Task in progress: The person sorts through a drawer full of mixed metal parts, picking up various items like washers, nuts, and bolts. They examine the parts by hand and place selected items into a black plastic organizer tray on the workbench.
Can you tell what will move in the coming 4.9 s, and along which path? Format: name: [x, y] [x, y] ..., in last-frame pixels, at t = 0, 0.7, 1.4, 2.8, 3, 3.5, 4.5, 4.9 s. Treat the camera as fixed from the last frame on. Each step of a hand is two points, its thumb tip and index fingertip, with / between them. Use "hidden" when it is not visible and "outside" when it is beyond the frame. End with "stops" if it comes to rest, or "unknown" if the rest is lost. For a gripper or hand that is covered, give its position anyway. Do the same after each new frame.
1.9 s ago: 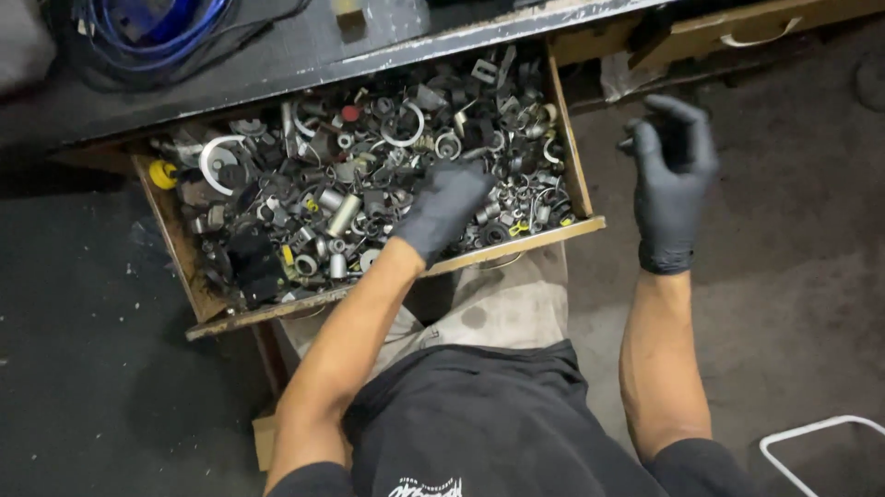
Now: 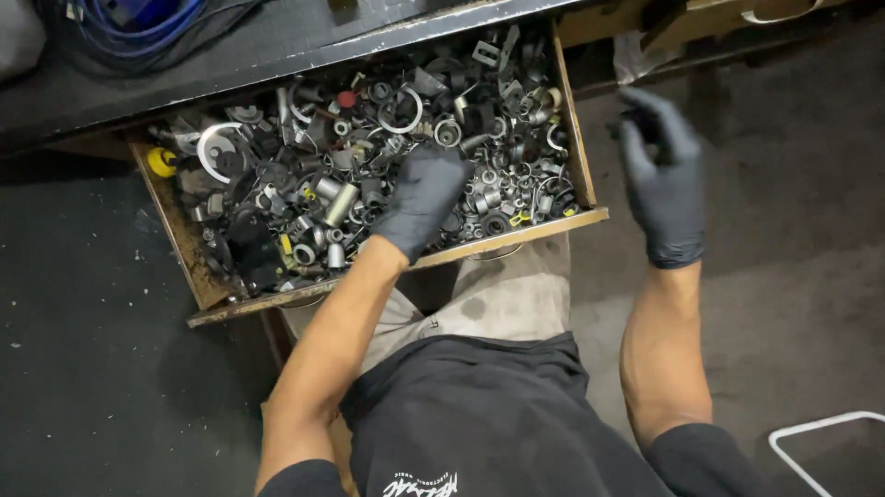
left hand: [429, 164]/[416, 184] [474, 179]/[468, 177] [444, 130]/[474, 121] [478, 159]/[474, 148] [490, 145]/[488, 129] [492, 134]/[491, 125] unknown
right hand: [627, 127]/[623, 93] [501, 187]/[496, 157] [732, 1]/outside unknown

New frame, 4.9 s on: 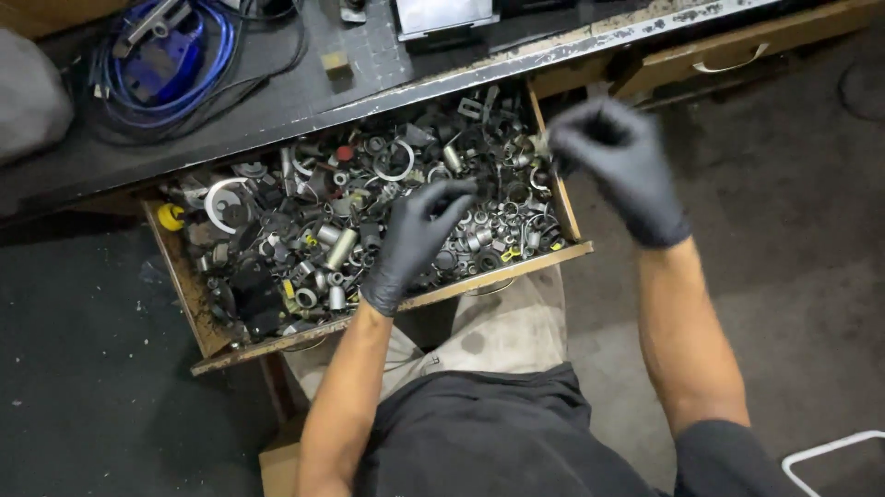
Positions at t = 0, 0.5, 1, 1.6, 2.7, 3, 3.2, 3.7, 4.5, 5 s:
left hand: [470, 204]/[476, 189] [456, 211]/[462, 194] [473, 205]/[480, 201] [504, 195]/[507, 208] [462, 218]/[485, 208] [442, 188]/[472, 161] [478, 197]/[482, 187] [469, 194]/[474, 193] [498, 200]/[498, 187] [522, 215]/[521, 186]
right hand: [551, 129]/[554, 126] [593, 102]/[583, 86] [558, 177]/[543, 159] [496, 222]/[497, 183] [637, 11]/outside [657, 108]/[673, 56] [599, 183]/[598, 149] [557, 206]/[549, 176] [518, 206]/[514, 172] [524, 228]/[537, 198]

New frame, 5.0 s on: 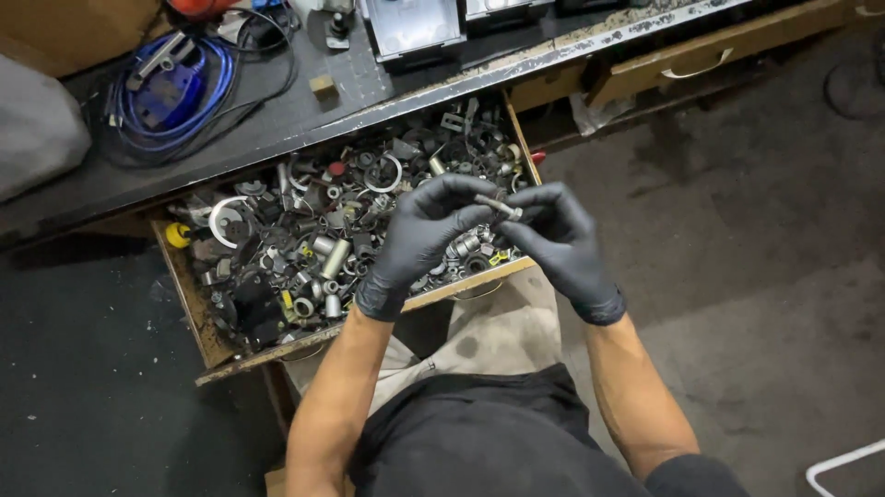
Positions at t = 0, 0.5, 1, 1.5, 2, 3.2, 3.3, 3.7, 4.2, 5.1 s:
short steel bolt: [498, 207] [498, 212] [519, 212] [507, 223] [508, 233] hidden hidden hidden hidden hidden
flat steel washer: hidden hidden hidden hidden hidden hidden hidden [438, 216] [448, 250] [475, 230]
left hand: [495, 209]/[493, 183] [489, 206]/[488, 187] [454, 216]/[449, 200] [498, 227]/[497, 209] [498, 233]/[496, 212] [422, 189]/[428, 187] [423, 195]/[424, 190] [440, 228]/[432, 212] [451, 252]/[435, 236] [473, 239]/[462, 229]
right hand: [501, 223]/[511, 195] [505, 225]/[508, 200] [523, 228]/[526, 204] [511, 233]/[510, 209] [513, 247]/[518, 214] [503, 202]/[503, 166] [500, 205]/[500, 170] [453, 236]/[451, 196] [453, 255]/[453, 240] [485, 230]/[491, 220]

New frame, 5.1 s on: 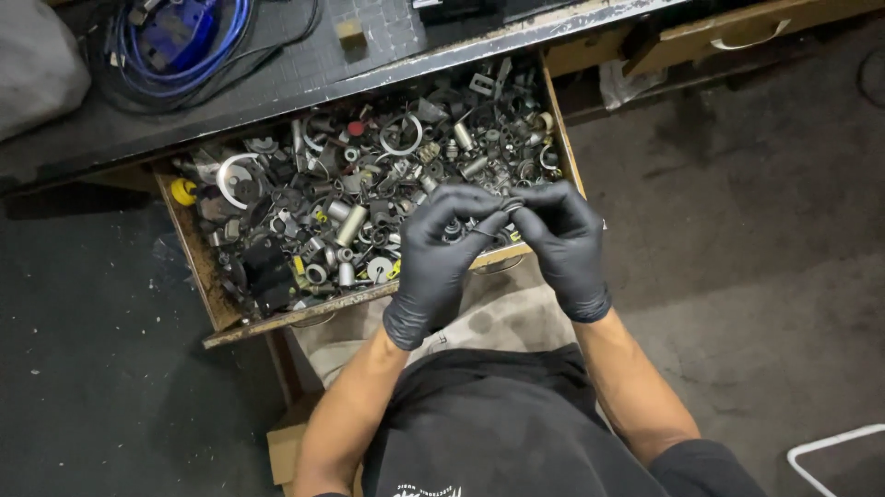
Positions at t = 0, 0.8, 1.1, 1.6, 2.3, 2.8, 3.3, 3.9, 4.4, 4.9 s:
flat steel washer: [510, 206] [512, 207] [515, 208] [546, 172] [552, 164] [544, 173] [541, 175] [543, 177] [549, 171] [566, 179]
left hand: [510, 215]/[500, 204] [518, 213]/[518, 201] [516, 208]/[515, 200] [479, 193]/[488, 178] [536, 121]/[547, 73] unknown
right hand: [518, 207]/[525, 195] [515, 205]/[510, 189] [522, 203]/[514, 186] [544, 175]/[542, 163] [552, 165]/[550, 153] [541, 178]/[543, 161] [543, 180]/[543, 164] [545, 181]/[545, 162] [555, 175]/[553, 156] [573, 176]/[571, 168]

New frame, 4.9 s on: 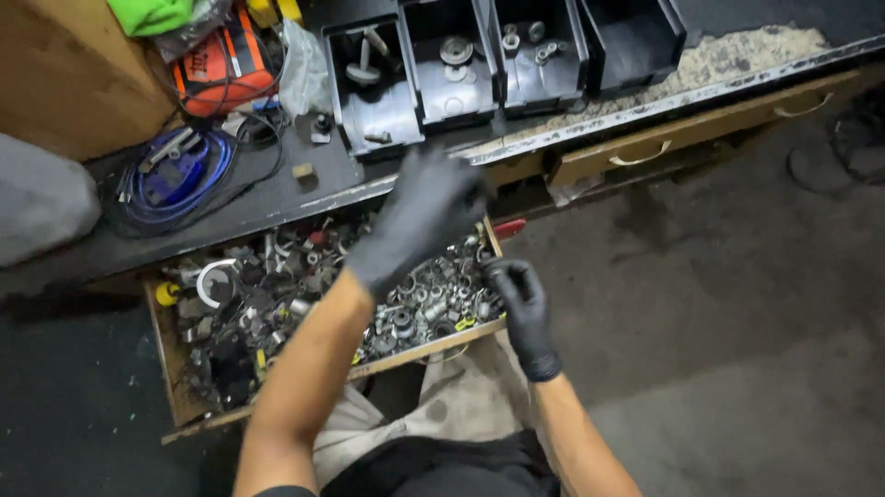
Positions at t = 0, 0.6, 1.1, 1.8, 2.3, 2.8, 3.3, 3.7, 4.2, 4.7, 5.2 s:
flat steel washer: [494, 272] [477, 284] hidden hidden hidden hidden hidden hidden hidden hidden hidden
shiny metal sleeve: [410, 239] [410, 239] [410, 239] [410, 239] [490, 220] [587, 198] hidden hidden hidden hidden hidden
left hand: [483, 208]/[475, 199] [467, 291]/[471, 279] [466, 298]/[467, 260] [396, 285]/[401, 269] [424, 250]/[417, 236] [472, 247]/[472, 224] [461, 256]/[469, 243] [471, 307]/[476, 294] [484, 324]/[485, 304] [457, 290]/[458, 267] [390, 328]/[392, 300]
right hand: [498, 270]/[498, 263] [471, 291]/[475, 273] [597, 122]/[612, 111] [500, 259]/[492, 244] [460, 280]/[463, 249] [580, 201]/[585, 192] [596, 179]/[597, 153] [525, 272]/[520, 251] [496, 283]/[488, 261] [457, 290]/[451, 261] [456, 282]/[451, 266]

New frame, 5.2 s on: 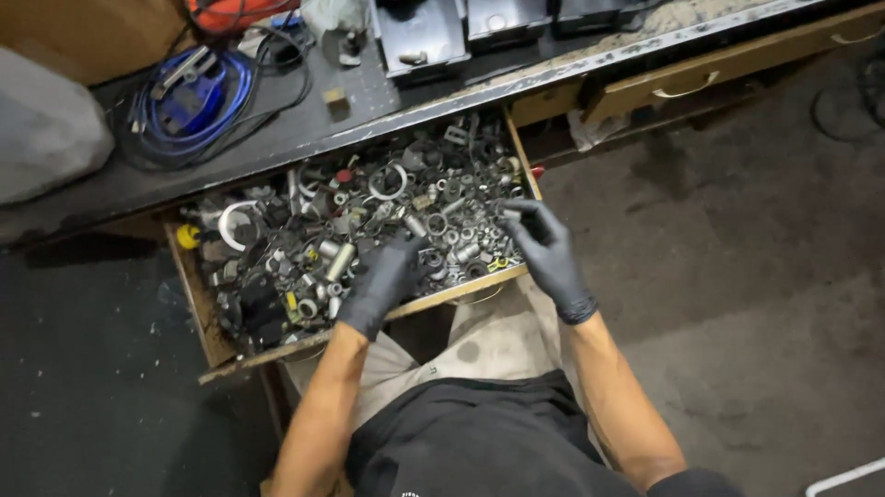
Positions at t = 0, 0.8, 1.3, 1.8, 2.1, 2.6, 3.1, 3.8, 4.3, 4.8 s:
black plastic bin: [418, 34] [418, 34] [418, 34] outside [358, 13] [350, 22] [344, 53] stops
black plastic bin: [506, 22] [506, 22] [506, 22] outside outside outside [434, 33] stops
black plastic bin: [597, 14] [597, 14] [597, 14] outside outside outside [528, 23] stops
left hand: [428, 271]/[430, 242] [407, 204]/[391, 194] [522, 88]/outside [480, 63]/[453, 51] [436, 88]/[413, 74] [433, 95]/[406, 73] [433, 116]/[419, 58] [411, 242]/[410, 221] [443, 213]/[434, 202] [445, 185]/[432, 174]
right hand: [506, 220]/[503, 202] [485, 214]/[479, 185] outside outside [575, 17]/outside [569, 22]/outside [547, 27]/outside [478, 195]/[478, 175] [467, 228]/[460, 210] [471, 206]/[467, 190]

